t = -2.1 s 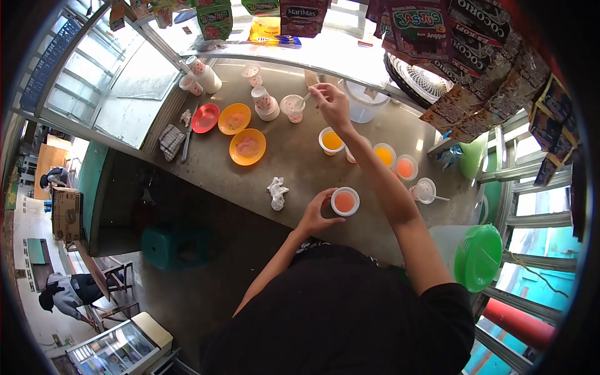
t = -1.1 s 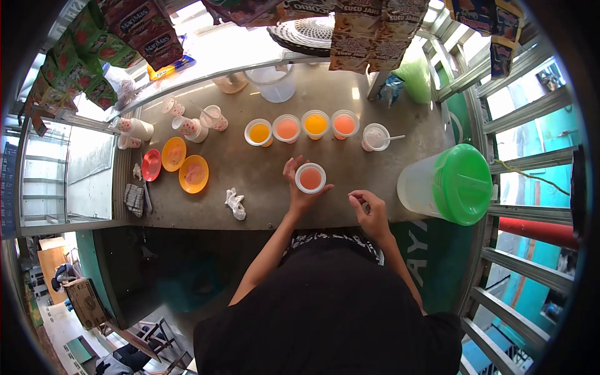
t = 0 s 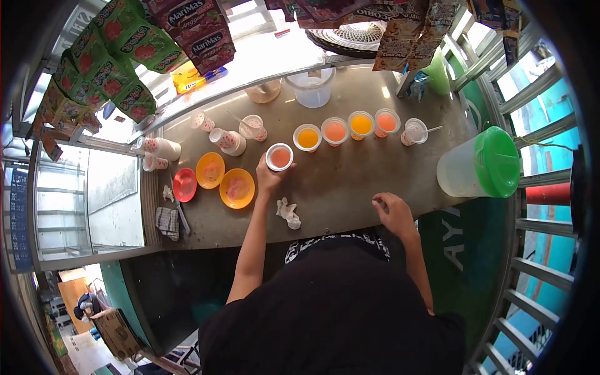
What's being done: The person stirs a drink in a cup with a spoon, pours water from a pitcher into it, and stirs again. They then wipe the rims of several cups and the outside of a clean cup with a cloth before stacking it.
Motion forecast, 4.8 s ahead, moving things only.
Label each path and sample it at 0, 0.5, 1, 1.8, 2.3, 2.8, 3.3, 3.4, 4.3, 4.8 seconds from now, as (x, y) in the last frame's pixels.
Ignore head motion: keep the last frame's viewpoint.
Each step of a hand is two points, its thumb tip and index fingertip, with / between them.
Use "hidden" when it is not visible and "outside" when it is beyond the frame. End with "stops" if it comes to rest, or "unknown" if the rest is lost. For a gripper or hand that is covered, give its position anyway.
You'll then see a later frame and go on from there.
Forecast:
plastic cup of pink drink: (279, 157) (281, 149) stops
crumpled white tissue: (288, 213) (288, 213) (288, 213) (308, 163) (265, 155) (281, 133) (287, 154) (285, 159) (315, 125) (310, 160)
left hand: (295, 165)/(281, 153) (293, 156)/(280, 142) (294, 160)/(278, 140) (290, 163)/(273, 148) (285, 161)/(273, 147) (285, 159)/(273, 144) (285, 159)/(273, 144) (286, 159)/(273, 143) (293, 171)/(270, 151) (293, 178)/(272, 159)
right hand: (375, 203)/(377, 199) (355, 204)/(357, 201) (317, 215)/(318, 201) (304, 161)/(301, 154) (265, 155)/(261, 154) (282, 134)/(278, 132) (292, 160)/(286, 154) (288, 166)/(284, 159) (314, 126)/(311, 122) (315, 161)/(308, 155)

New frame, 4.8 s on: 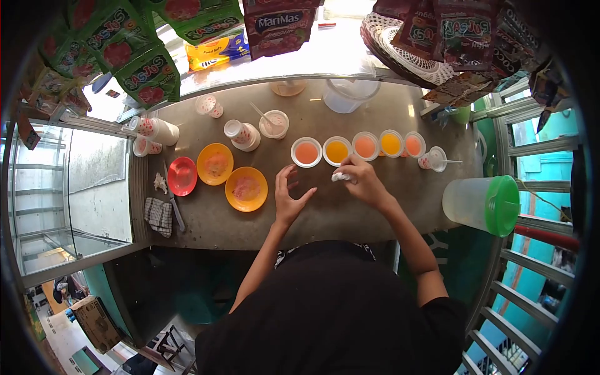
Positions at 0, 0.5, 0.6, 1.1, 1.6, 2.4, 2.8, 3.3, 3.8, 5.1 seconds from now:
crumpled white tissue: (341, 176) (366, 131) (358, 141) (377, 162) (384, 147) (388, 147) (399, 147) (408, 140) (397, 163) (405, 168)
left hand: (315, 189)/(295, 165) (319, 194)/(303, 171) (321, 195)/(306, 172) (319, 193)/(306, 172) (319, 196)/(313, 181) (323, 195)/(321, 185) (322, 194)/(321, 184) (314, 194)/(312, 185) (321, 193)/(320, 184) (320, 197)/(319, 190)
right hand: (346, 178)/(340, 171) (366, 133)/(365, 125) (358, 142)/(356, 135) (380, 165)/(376, 157) (384, 150)/(382, 141) (386, 148)/(386, 139) (393, 150)/(392, 141) (407, 141)/(405, 134) (395, 165)/(395, 156) (400, 165)/(402, 157)

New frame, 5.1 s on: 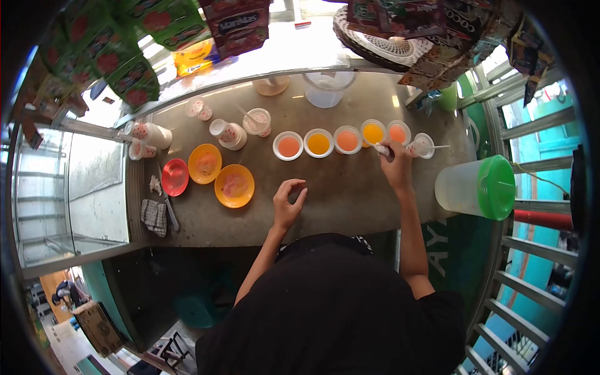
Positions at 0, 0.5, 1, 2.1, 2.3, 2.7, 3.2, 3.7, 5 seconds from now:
crumpled white tissue: (382, 150) (311, 202) (283, 207) (282, 202) stops
left hand: (304, 189)/(302, 182) (305, 214)/(300, 201) (286, 210)/(280, 195) (320, 154)/(309, 148) (319, 152)/(308, 148) (318, 152)/(308, 146) (318, 161)/(308, 151) (297, 159)/(276, 148) (297, 153)/(280, 140)
right hand: (383, 152)/(384, 144) (316, 211)/(316, 204) (336, 167)/(347, 156) (335, 144)/(346, 139) (335, 143)/(346, 139) (335, 144)/(347, 139) (359, 151)/(373, 147) (362, 141)/(377, 141) (336, 143)/(350, 139)

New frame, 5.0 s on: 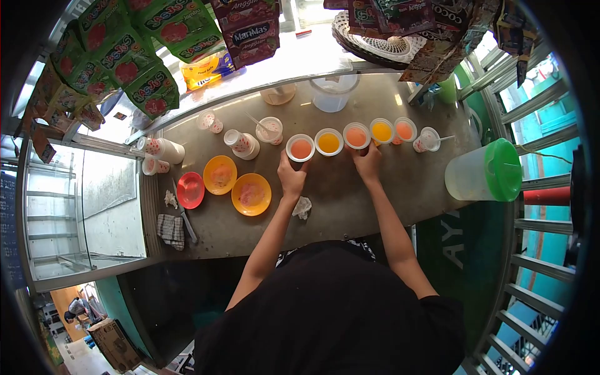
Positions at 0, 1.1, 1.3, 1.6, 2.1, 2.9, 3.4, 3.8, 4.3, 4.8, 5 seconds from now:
empty red-dotted plastic cup: (234, 140) (234, 140) (234, 140) (234, 140) (234, 140) (227, 135) (237, 168) (252, 198) (198, 209) (176, 218) (185, 217)
short stack of red-dotted plastic cups: (241, 143) (241, 143) (241, 143) (241, 143) (241, 143) (237, 139) (251, 175) (267, 203) (224, 201) (230, 133) (240, 133)
left hand: (310, 157)/(293, 146) (310, 158)/(291, 146) (309, 158)/(292, 146) (309, 158)/(292, 146) (285, 171)/(269, 157) (234, 140)/(222, 130) (227, 170)/(229, 157) (245, 203)/(244, 187) (191, 216)/(187, 210) (162, 226)/(167, 218) (169, 223)/(173, 217)
right hand: (347, 145)/(360, 139) (317, 157)/(334, 147) (320, 153)/(335, 148) (323, 153)/(335, 147) (331, 178)/(343, 163) (292, 200)/(296, 191) (285, 209)/(291, 199) (271, 212)/(271, 217) (239, 197)/(237, 204) (247, 133)/(245, 142) (248, 145)/(250, 153)

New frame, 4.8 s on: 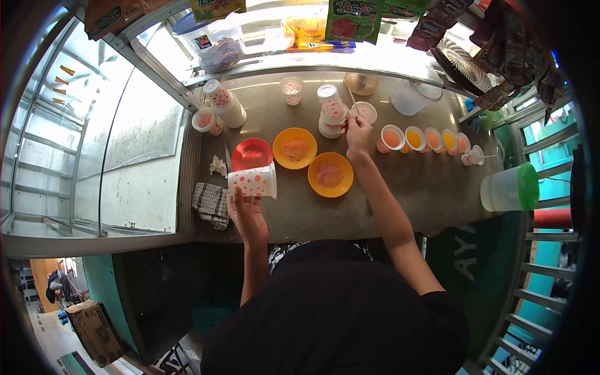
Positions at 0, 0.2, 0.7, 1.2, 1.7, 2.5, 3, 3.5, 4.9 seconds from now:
crumpled white tissue: (379, 195) (379, 195) (373, 195) (389, 181) (410, 172) (407, 187) (400, 188) hidden (448, 169)
empty red-dotted plastic cup: (252, 182) (265, 183) (327, 190) (384, 201) (396, 201) (395, 180) (398, 173) (407, 165) (415, 183)
left hand: (234, 188)/(237, 181) (245, 186)/(247, 180) (309, 175)/(321, 168) (374, 177)/(385, 182) (393, 183)/(402, 186) (386, 168)/(391, 169) (386, 166)/(391, 159) (402, 164)/(408, 162) (401, 161)/(417, 173)
right hand: (351, 109)/(345, 117) (343, 122)/(341, 131) (373, 201)/(374, 193) (394, 190)/(395, 178) (410, 187)/(413, 175) (408, 198)/(411, 187) (404, 197)/(410, 187) (412, 190)/(415, 185) (444, 180)/(449, 173)

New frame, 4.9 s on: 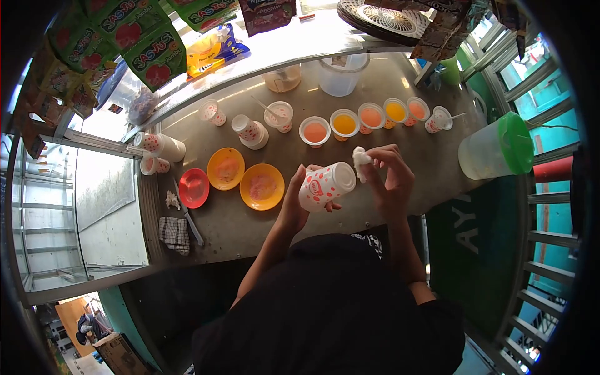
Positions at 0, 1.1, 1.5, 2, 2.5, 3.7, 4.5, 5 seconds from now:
crumpled white tissue: (361, 159) (350, 197) (340, 189) hidden hidden hidden hidden hidden
empty red-dotted plastic cup: (326, 186) (329, 187) (325, 198) (330, 174) (320, 172) (318, 188) (314, 191) (318, 180)
left hand: (297, 167)/(329, 172) (342, 203)/(336, 167) (328, 203)/(336, 192) (313, 179)/(319, 152) (318, 163)/(327, 149) (318, 196)/(320, 163) (329, 206)/(311, 170) (315, 161)/(320, 155)
right hand: (357, 176)/(360, 165) (355, 202)/(352, 193) (358, 202)/(343, 192) (346, 196)/(339, 184) (317, 209)/(311, 187) (328, 207)/(326, 200) (335, 198)/(321, 181) (319, 199)/(315, 186)

